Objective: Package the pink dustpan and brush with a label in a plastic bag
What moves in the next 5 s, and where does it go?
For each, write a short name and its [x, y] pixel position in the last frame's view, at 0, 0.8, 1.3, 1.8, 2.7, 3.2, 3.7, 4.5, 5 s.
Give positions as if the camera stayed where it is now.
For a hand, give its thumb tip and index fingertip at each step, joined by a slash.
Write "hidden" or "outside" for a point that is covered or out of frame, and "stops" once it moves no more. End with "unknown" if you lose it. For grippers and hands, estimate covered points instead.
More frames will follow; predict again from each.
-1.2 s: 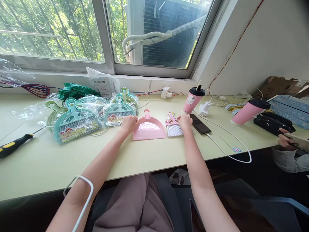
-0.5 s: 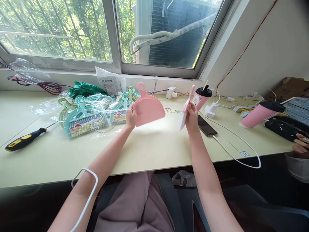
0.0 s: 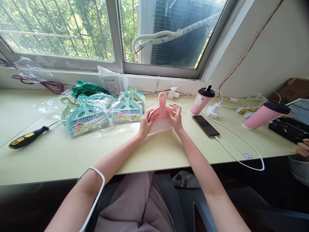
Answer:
pink dustpan: [161, 116] [160, 117] [161, 117] [151, 108] [115, 99] [130, 102] [167, 111] [201, 120] [178, 124]
pink brush with white bristles: [161, 117] [160, 119] [161, 119] [151, 109] [117, 100] [133, 103] [168, 113] [202, 121] [180, 125]
clear plastic bag: [115, 130] [115, 130] [115, 130] [115, 130] [144, 119] [174, 116] stops
left hand: [157, 115]/[154, 110] [153, 115]/[155, 116] [153, 114]/[156, 114] [141, 105]/[142, 106] [106, 105]/[106, 104] [124, 102]/[124, 101] [158, 117]/[160, 114] [156, 122]/[157, 116] [153, 114]/[143, 108]

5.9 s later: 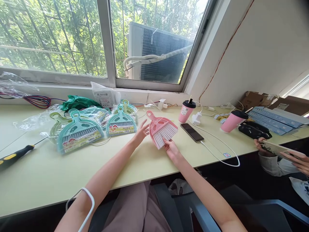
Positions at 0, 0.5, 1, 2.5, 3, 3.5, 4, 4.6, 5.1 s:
pink dustpan: [161, 130] [160, 131] [166, 128] [151, 128] [150, 127] [149, 125] [151, 124] stops
pink brush with white bristles: [162, 131] [161, 132] [166, 130] [152, 129] [150, 128] [150, 126] [151, 124] stops
colorful paper label: hidden hidden hidden [172, 140] [180, 145] [168, 135] [154, 132] stops
left hand: [150, 125]/[149, 119] [146, 123]/[145, 118] [147, 121]/[154, 123] [146, 123]/[148, 122] [144, 124]/[146, 122] [148, 127]/[146, 121] [151, 130]/[149, 123] [150, 134]/[149, 123] [150, 135]/[151, 123]
right hand: [163, 138]/[165, 135] [162, 139]/[164, 135] [164, 138]/[166, 136] [178, 144]/[176, 140] [179, 149]/[179, 145] [161, 139]/[162, 141] [149, 132]/[155, 140] [157, 128]/[158, 134] [158, 131]/[159, 127]

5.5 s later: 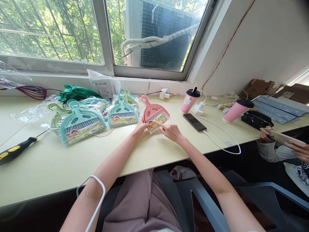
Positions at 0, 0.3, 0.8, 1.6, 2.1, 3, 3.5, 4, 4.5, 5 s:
pink dustpan: [154, 115] [155, 116] [155, 116] [148, 108] [149, 110] [163, 106] [157, 111] [151, 119] [151, 117] [157, 110]
pink brush with white bristles: [154, 115] [155, 116] [155, 116] [149, 108] [149, 110] [163, 106] [157, 111] [151, 119] [152, 117] [157, 110]
colorful paper label: [157, 122] [157, 124] [157, 125] [154, 115] [154, 116] [166, 111] [161, 114] [157, 121] [158, 119] [162, 114]
clear plastic bag: hidden hidden hidden hidden hidden [137, 112] [126, 106] [131, 104] [138, 95] [134, 91]
left hand: [152, 126]/[152, 114] [153, 126]/[152, 113] [153, 125]/[152, 115] [149, 118]/[145, 107] [150, 121]/[147, 109] [141, 113]/[140, 123] [113, 109]/[116, 107] [128, 108]/[122, 104] [143, 112]/[135, 99] [147, 118]/[141, 102]
right hand: [160, 129]/[156, 121] [164, 126]/[159, 117] [167, 124]/[158, 119] [157, 114]/[155, 114] [155, 117]/[155, 116] [165, 113]/[167, 114] [161, 117]/[163, 116] [156, 122]/[158, 120] [157, 121]/[158, 119] [162, 116]/[162, 115]

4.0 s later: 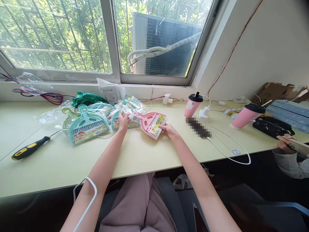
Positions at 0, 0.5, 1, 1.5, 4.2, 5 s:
pink dustpan: [152, 123] [151, 121] [157, 115] [153, 118] [156, 113] [158, 116]
pink brush with white bristles: [152, 123] [152, 121] [158, 115] [154, 118] [156, 113] [159, 116]
colorful paper label: [157, 125] [158, 123] [162, 118] [159, 121] [160, 117] [161, 120]
clear plastic bag: [133, 108] [139, 100] [135, 96] [133, 97] [152, 104] [158, 112]
left hand: [130, 112]/[125, 109] [143, 116]/[136, 104] [147, 122]/[143, 107] [144, 117]/[147, 117] [137, 113]/[150, 111] [156, 121]/[148, 114]
right hand: [157, 126]/[159, 125] [157, 125]/[159, 123] [162, 120]/[163, 119] [160, 122]/[160, 121] [159, 120]/[161, 119] [167, 116]/[167, 118]

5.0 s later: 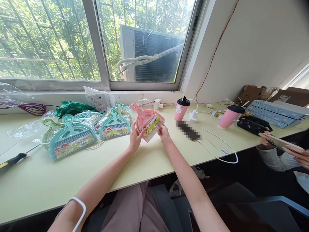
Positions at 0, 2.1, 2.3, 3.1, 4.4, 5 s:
pink dustpan: [148, 122] [136, 133] [144, 126] [148, 124] [152, 121] [158, 118]
pink brush with white bristles: [149, 122] [138, 133] [145, 126] [149, 123] [152, 119] [158, 118]
colorful paper label: [152, 126] [142, 135] [148, 129] [151, 131] [156, 123] [159, 122]
clear plastic bag: [148, 118] [136, 131] [144, 123] [147, 120] [152, 117] [158, 116]
right hand: [157, 122]/[158, 124] [145, 127]/[144, 128] [153, 123]/[153, 124] [156, 123]/[155, 128] [161, 121]/[159, 127] [168, 120]/[166, 125]

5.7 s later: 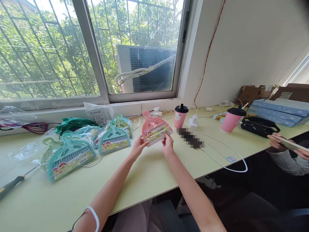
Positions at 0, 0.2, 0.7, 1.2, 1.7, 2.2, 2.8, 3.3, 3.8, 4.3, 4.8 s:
pink dustpan: [155, 128] [155, 129] [154, 130] [151, 128] [155, 130] [156, 130] [154, 126] [130, 154] [148, 129] [150, 131] [150, 131]
pink brush with white bristles: [155, 128] [155, 129] [154, 130] [151, 128] [155, 130] [156, 130] [154, 126] [132, 153] [149, 130] stops
colorful paper label: [157, 133] [156, 133] [156, 134] [154, 133] [158, 133] [159, 134] [156, 132] [138, 156] [152, 135] [154, 136] [153, 137]
clear plastic bag: [155, 128] [155, 128] [154, 129] [151, 128] [155, 130] [156, 130] [154, 127] [132, 155] [149, 131] stops
left hand: [150, 140]/[147, 136] [151, 142]/[147, 137] [152, 143]/[146, 137] [149, 142]/[142, 136] [156, 147]/[150, 137] [154, 148]/[151, 139] [151, 144]/[152, 139] unknown
right hand: [165, 130]/[165, 134] [163, 130]/[164, 134] [163, 132]/[163, 135] [156, 135]/[159, 135] [158, 134]/[163, 134] [159, 136]/[163, 134] [156, 136]/[160, 135] [138, 154]/[140, 151] [152, 136]/[157, 136] stops

